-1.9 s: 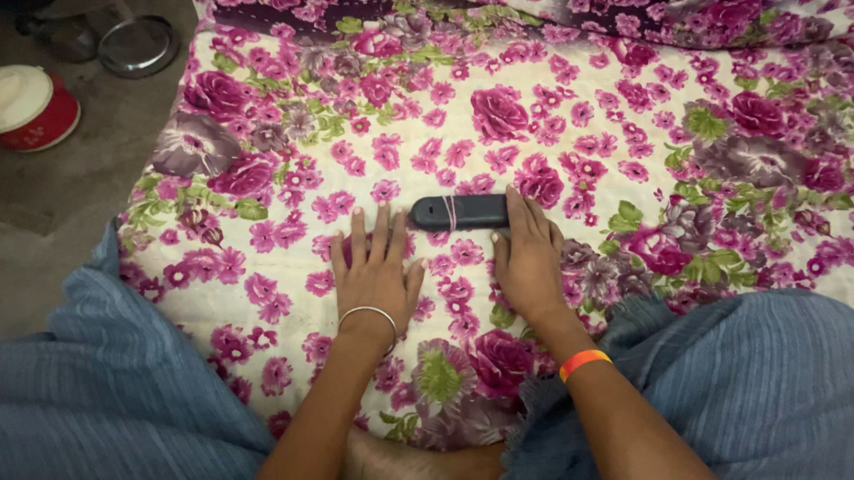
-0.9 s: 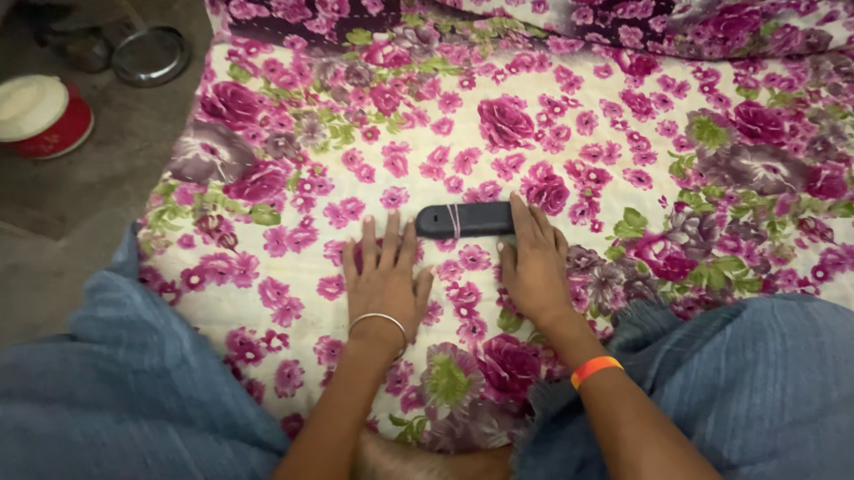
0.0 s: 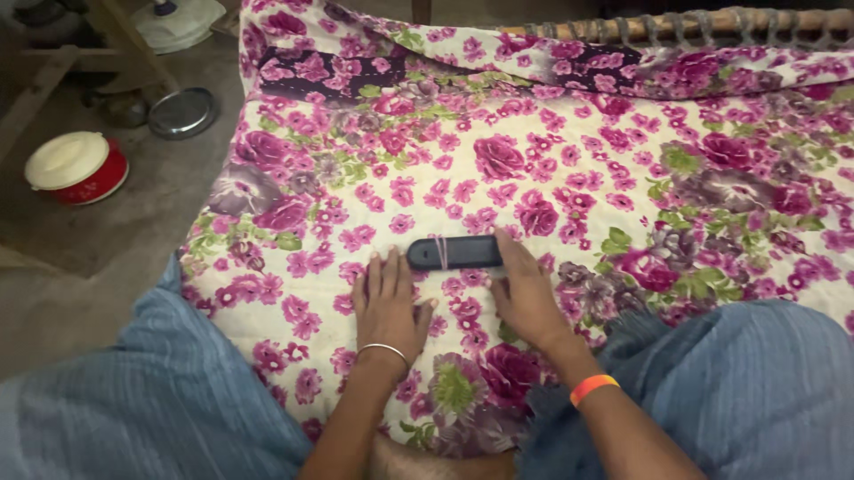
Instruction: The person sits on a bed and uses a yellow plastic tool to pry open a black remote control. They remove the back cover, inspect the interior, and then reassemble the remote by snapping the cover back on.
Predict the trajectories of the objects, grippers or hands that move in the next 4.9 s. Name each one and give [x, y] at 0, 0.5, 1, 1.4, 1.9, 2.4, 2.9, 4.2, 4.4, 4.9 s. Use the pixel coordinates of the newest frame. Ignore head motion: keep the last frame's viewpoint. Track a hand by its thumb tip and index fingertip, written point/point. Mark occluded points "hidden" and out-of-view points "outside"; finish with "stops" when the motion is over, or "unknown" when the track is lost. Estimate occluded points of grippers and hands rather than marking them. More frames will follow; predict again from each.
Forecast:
black remote control: [456, 252] [456, 252] [456, 252] [456, 252] [450, 256] [454, 257] [459, 263] [437, 264] [437, 267] [436, 271]
pink rubber band: [442, 252] [442, 252] [442, 252] [442, 252] [435, 256] [443, 257] [445, 263] [424, 262] [422, 265] [421, 270]
left hand: [432, 302]/[399, 255] [431, 302]/[399, 255] [432, 302]/[400, 256] [431, 302]/[400, 256] [428, 298]/[401, 252] [429, 296]/[410, 248] [417, 296]/[398, 244] stops
right hand: [493, 284]/[501, 228] [489, 287]/[494, 235] [488, 285]/[495, 234] [487, 285]/[494, 234] [488, 282]/[492, 236] [488, 281]/[484, 238] [487, 283]/[488, 241] [458, 294]/[463, 252] stops

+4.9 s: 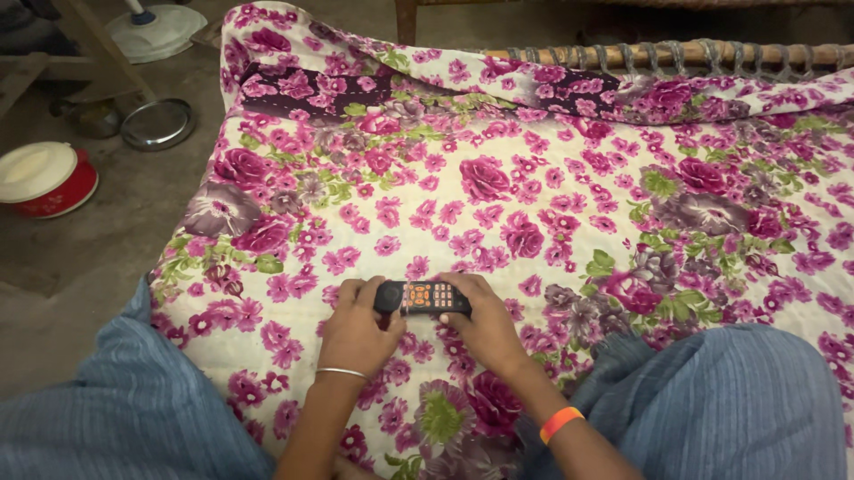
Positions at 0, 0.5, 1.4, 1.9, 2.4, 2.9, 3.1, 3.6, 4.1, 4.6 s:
left hand: [397, 313]/[380, 278] [394, 321]/[380, 280] [399, 289]/[395, 291] [398, 287]/[386, 288] [394, 292]/[383, 288] [409, 305]/[399, 302] [401, 302]/[393, 298] [400, 294]/[388, 288] [401, 300]/[393, 297] [384, 303]/[387, 292]
right hand: [445, 321]/[443, 277] [450, 318]/[443, 277] [447, 318]/[439, 277] [449, 319]/[435, 277] [453, 312]/[440, 276] [432, 316]/[425, 288] stops

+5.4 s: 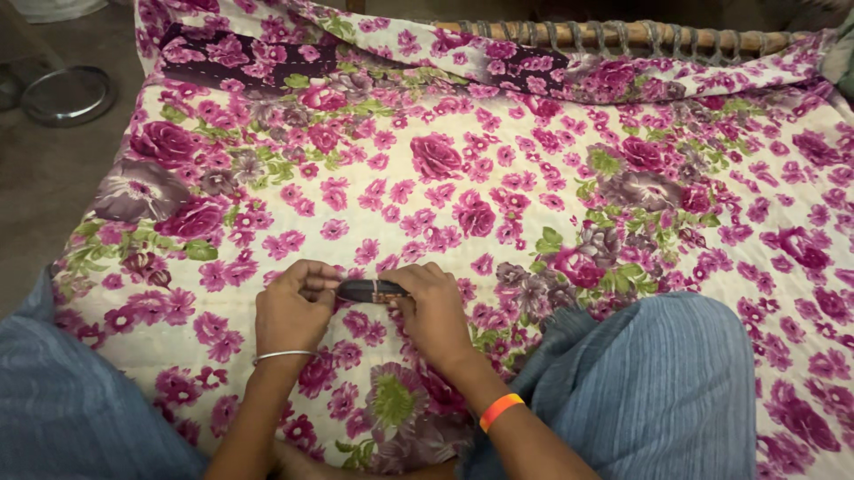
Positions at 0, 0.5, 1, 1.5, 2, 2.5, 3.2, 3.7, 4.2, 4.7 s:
black remote control: [382, 291] [388, 278] [385, 275] [377, 293] [383, 286] [382, 284] [384, 282] [369, 271] [365, 277] [384, 264]
pink rubber band: [372, 289] [386, 274] [361, 277] [302, 252] [302, 275] [252, 275] stops
left hand: [328, 289]/[333, 274] [335, 281]/[343, 267] [332, 281]/[334, 269] [283, 266]/[284, 256] [284, 279]/[292, 268] [231, 278]/[233, 266] [327, 275]/[318, 255] [372, 278]/[382, 274] [343, 275]/[371, 279] [385, 281]/[375, 247]
right hand: [398, 299]/[383, 278] [401, 292]/[397, 262] [389, 286]/[392, 263] [385, 303]/[384, 281] [386, 296]/[389, 271] [385, 294]/[386, 271] [389, 288]/[392, 259] [380, 295]/[383, 254] [387, 283]/[387, 263] [406, 267]/[389, 255]

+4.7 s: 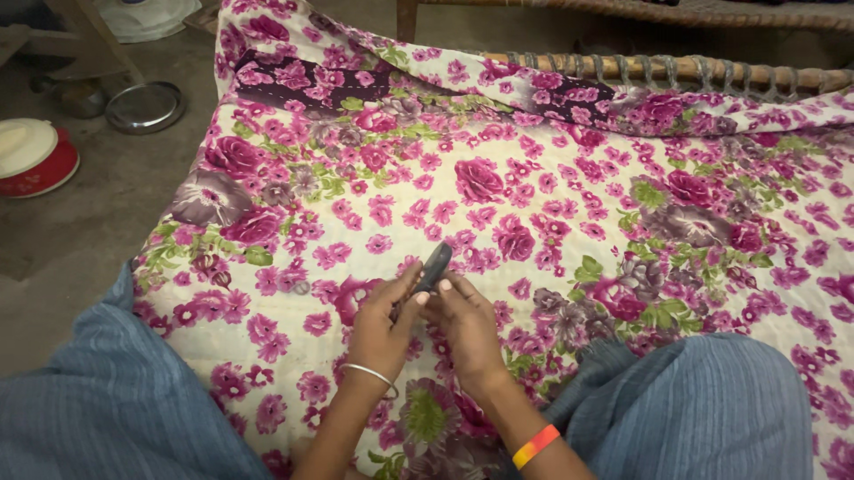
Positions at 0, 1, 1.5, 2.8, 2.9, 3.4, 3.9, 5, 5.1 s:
black remote control: [424, 280] [431, 284] [422, 287] [425, 285] [429, 284] [442, 283] [430, 274] [416, 289] [416, 294]
black battery cover: [412, 280] [430, 282] [419, 284] hidden hidden [410, 341] stops
left hand: [425, 297]/[417, 263] [419, 294]/[414, 272] [407, 292]/[412, 278] [410, 302]/[416, 274] [405, 305]/[416, 273] [406, 312]/[407, 275] [420, 300]/[397, 258] [401, 299]/[378, 248] [400, 295]/[381, 248]
right hand: [445, 284]/[429, 272] [430, 292]/[443, 271] [419, 298]/[432, 280] [442, 283]/[440, 276] [449, 281]/[444, 273] [466, 279]/[460, 273] [457, 278]/[456, 267] [445, 279]/[428, 283] [434, 291]/[420, 284]

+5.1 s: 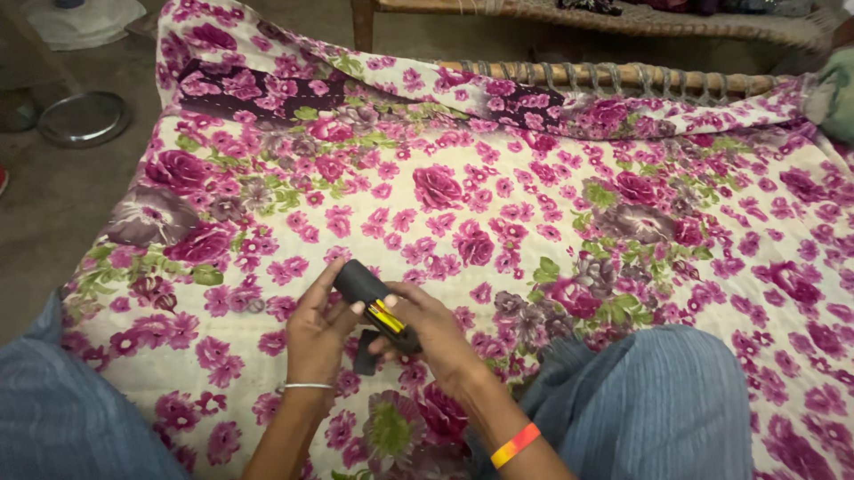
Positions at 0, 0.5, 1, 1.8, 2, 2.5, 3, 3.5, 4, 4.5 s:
black remote control: [378, 307] [354, 327] [379, 299] [390, 309] [391, 310] [388, 317] [383, 318] [382, 315] [389, 318] [381, 318]
left hand: [361, 309]/[340, 261] [321, 293]/[361, 299] [346, 300]/[380, 313] [388, 327]/[379, 321] [384, 330]/[378, 324] [388, 336]/[378, 325] [392, 330]/[372, 325] [379, 320]/[372, 308] [385, 335]/[379, 315] [392, 327]/[378, 311]
right hand: [395, 303]/[382, 296] [360, 346]/[336, 298] [381, 318]/[371, 288] [392, 319]/[393, 287] [396, 321]/[395, 292] [392, 319]/[392, 306] [393, 320]/[389, 310] [390, 315]/[386, 305] [394, 331]/[388, 309] [402, 312]/[386, 304]

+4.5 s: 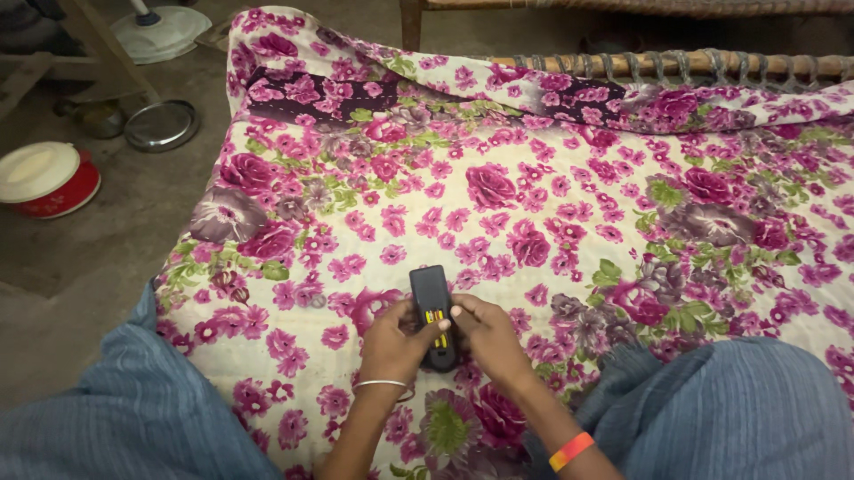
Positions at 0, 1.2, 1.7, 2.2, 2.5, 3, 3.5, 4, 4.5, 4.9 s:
black remote control: [434, 317] [428, 322] [430, 324] [423, 314] [429, 317] [430, 291] [414, 330] [422, 341] [417, 342] [399, 305]
left hand: [446, 326]/[431, 310] [440, 324]/[427, 310] [439, 327]/[422, 309] [443, 325]/[405, 308] [438, 315]/[426, 296] [423, 301]/[433, 296] [384, 288]/[419, 309] [351, 297]/[412, 299] [339, 292]/[407, 294] [359, 287]/[409, 292]
right hand: [454, 312]/[439, 303] [434, 352]/[427, 308] [437, 350]/[426, 315] [437, 351]/[425, 306] [457, 316]/[440, 307] [445, 310]/[435, 277] [435, 341]/[406, 300] [416, 391]/[385, 333] [415, 377]/[388, 327] [403, 328]/[373, 292]

